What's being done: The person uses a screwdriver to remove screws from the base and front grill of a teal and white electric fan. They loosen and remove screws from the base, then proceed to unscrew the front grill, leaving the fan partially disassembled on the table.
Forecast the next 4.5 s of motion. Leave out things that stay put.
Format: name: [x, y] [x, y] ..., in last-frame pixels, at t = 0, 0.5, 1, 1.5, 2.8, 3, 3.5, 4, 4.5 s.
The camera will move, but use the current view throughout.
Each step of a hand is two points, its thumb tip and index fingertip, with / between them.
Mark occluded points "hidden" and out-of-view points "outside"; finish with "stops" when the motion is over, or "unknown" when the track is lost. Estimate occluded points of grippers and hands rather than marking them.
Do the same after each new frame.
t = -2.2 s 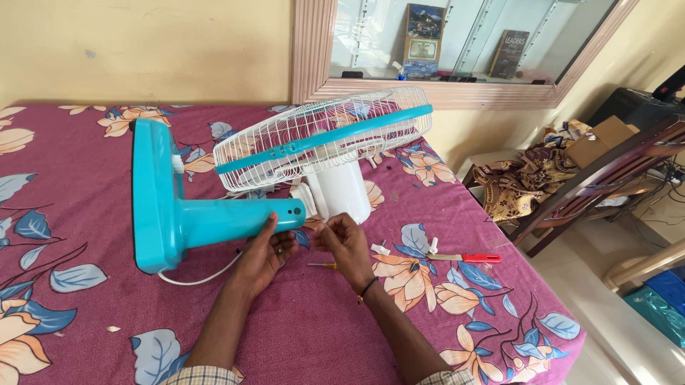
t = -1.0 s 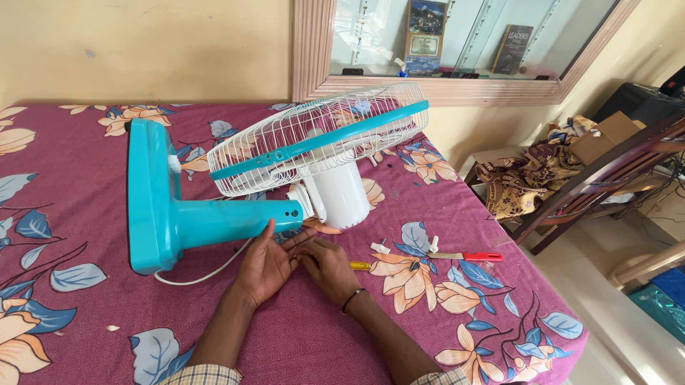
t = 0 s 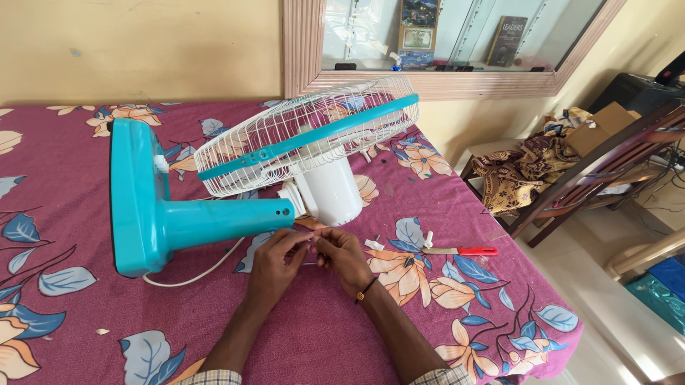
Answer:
fan head with white wire grill and teal rim: [308, 140] [308, 140] [308, 140] [308, 140] [308, 140] [308, 140] [311, 145] [315, 143] [329, 136]
teal fan base with stand: [165, 211] [165, 211] [165, 211] [165, 211] [165, 211] [165, 211] [176, 219] [171, 216] [159, 210]
long metal bolt: hidden [335, 242] [404, 239] hidden hidden hidden hidden hidden hidden
small metal nut: hidden [304, 238] [320, 237] [393, 248] hidden hidden hidden hidden hidden
left hand: [309, 246]/[310, 233] [307, 243]/[305, 234] [321, 241]/[318, 233] [390, 254]/[392, 243] [319, 248]/[316, 244] [287, 240]/[292, 249] [259, 225]/[255, 220] [256, 220]/[262, 213] [245, 218]/[254, 215]
right hand: [316, 239]/[312, 238] [339, 235]/[327, 231] [408, 248]/[408, 240] [409, 257]/[416, 252] [390, 251]/[390, 245] [351, 243]/[365, 216] [309, 225]/[357, 175] [309, 220]/[364, 184] [317, 215]/[370, 186]

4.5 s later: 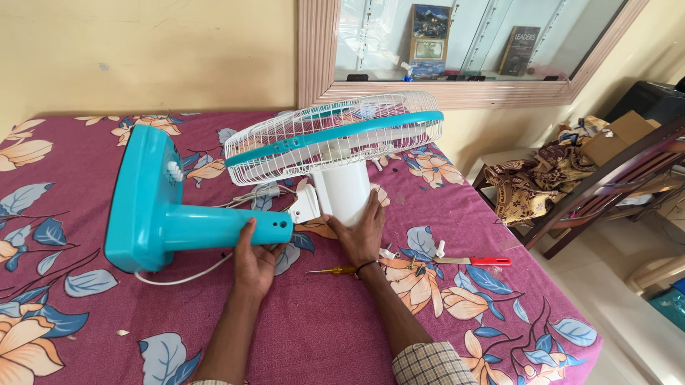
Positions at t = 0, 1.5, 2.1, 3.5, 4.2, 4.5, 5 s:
fan head with white wire grill and teal rim: [335, 141] [324, 154] [327, 151] [321, 155] stops
yellow-handled screwdriver: [336, 271] [336, 271] [336, 271] [336, 271] [336, 271] [336, 271] [351, 267]
left hand: [253, 221]/[263, 219] [258, 227]/[252, 226] [262, 236]/[253, 232] [275, 247]/[260, 226] [279, 247]/[258, 223] [252, 237]/[248, 230] [263, 230]/[230, 221]
right hand: [323, 219]/[377, 190] [331, 224]/[374, 185] [334, 219]/[378, 188] [345, 234]/[366, 200] [344, 229]/[362, 189] [364, 246]/[369, 229] [360, 273]/[365, 272]

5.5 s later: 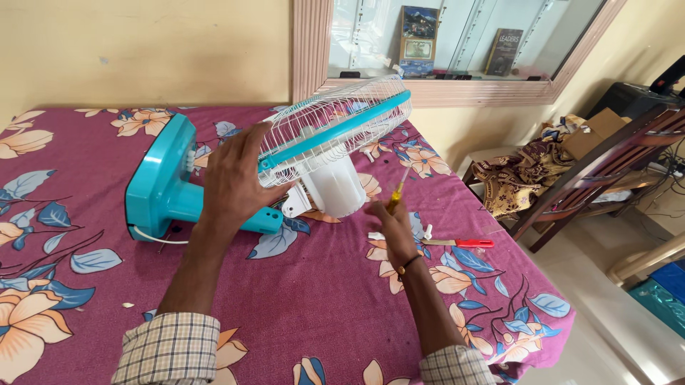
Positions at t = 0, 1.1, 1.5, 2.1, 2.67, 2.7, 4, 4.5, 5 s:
fan head with white wire grill and teal rim: [316, 139] [298, 139] [306, 153] [303, 153] [311, 149] stops
yellow-handled screwdriver: [397, 194] [366, 200] [383, 202] [385, 202] [379, 206] [378, 205] [313, 238] [305, 255] [284, 245]
left hand: [295, 185]/[266, 121] [263, 206]/[257, 184] [263, 232]/[251, 203] [220, 204]/[231, 214] [229, 195]/[229, 209] [227, 197]/[228, 209] [218, 198]/[215, 203] [215, 196]/[222, 192] [217, 194]/[244, 189]
right hand: [373, 203]/[377, 205] [381, 185]/[358, 195] [362, 192]/[363, 197] [372, 199]/[359, 189] [368, 199]/[350, 190] [368, 197]/[349, 190] [320, 254]/[324, 244] [313, 265]/[315, 254] [294, 250]/[286, 240]

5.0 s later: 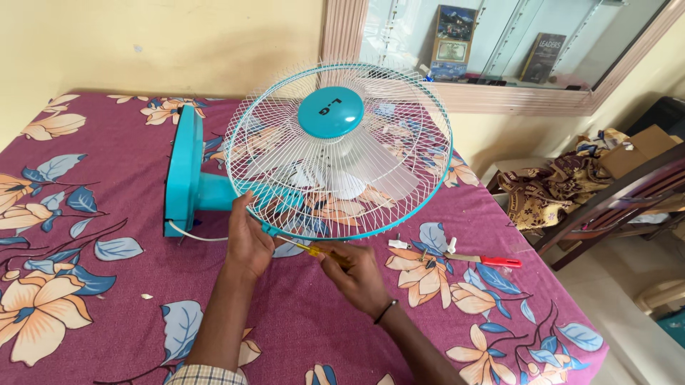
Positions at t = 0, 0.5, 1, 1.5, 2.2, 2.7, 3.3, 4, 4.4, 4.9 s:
left hand: [246, 191]/[272, 187] [262, 188]/[271, 191] [260, 192]/[267, 192] [259, 193]/[263, 191] [261, 193]/[264, 190] [261, 190]/[266, 191] [264, 192]/[267, 191] [268, 193]/[268, 192] [264, 190]/[272, 193] [260, 188]/[276, 194]

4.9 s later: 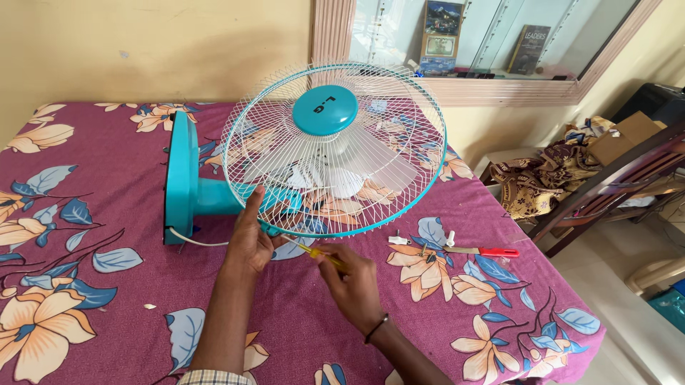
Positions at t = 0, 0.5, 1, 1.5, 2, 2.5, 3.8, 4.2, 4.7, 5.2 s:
right hand: [323, 259]/[321, 251] [321, 248]/[316, 265] [318, 248]/[314, 264] [310, 249]/[308, 253] [311, 262]/[307, 251] [314, 254]/[310, 251] [298, 255]/[305, 253] [310, 259]/[302, 250] [323, 269]/[320, 253] [316, 257]/[306, 260]

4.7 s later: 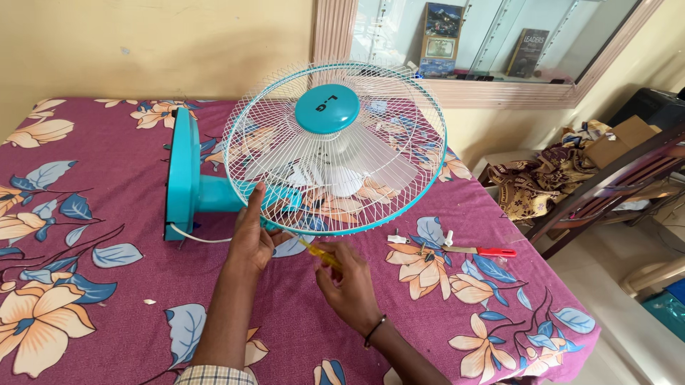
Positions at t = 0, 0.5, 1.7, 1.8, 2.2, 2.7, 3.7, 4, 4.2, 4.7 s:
yellow-handled screwdriver: [315, 250] [304, 252] [308, 250] [308, 250] [306, 235] stops
left hand: [259, 187]/[268, 197] [259, 189]/[270, 198] [262, 188]/[272, 195] [260, 187]/[274, 195] [242, 199]/[245, 198] [249, 202]/[255, 202] [255, 208]/[258, 209] [258, 208]/[259, 212] stops
right hand: [323, 268]/[319, 253] [315, 257]/[306, 260] [315, 257]/[305, 242] [317, 257]/[305, 243] [317, 252]/[315, 237] [312, 250]/[312, 245] stops

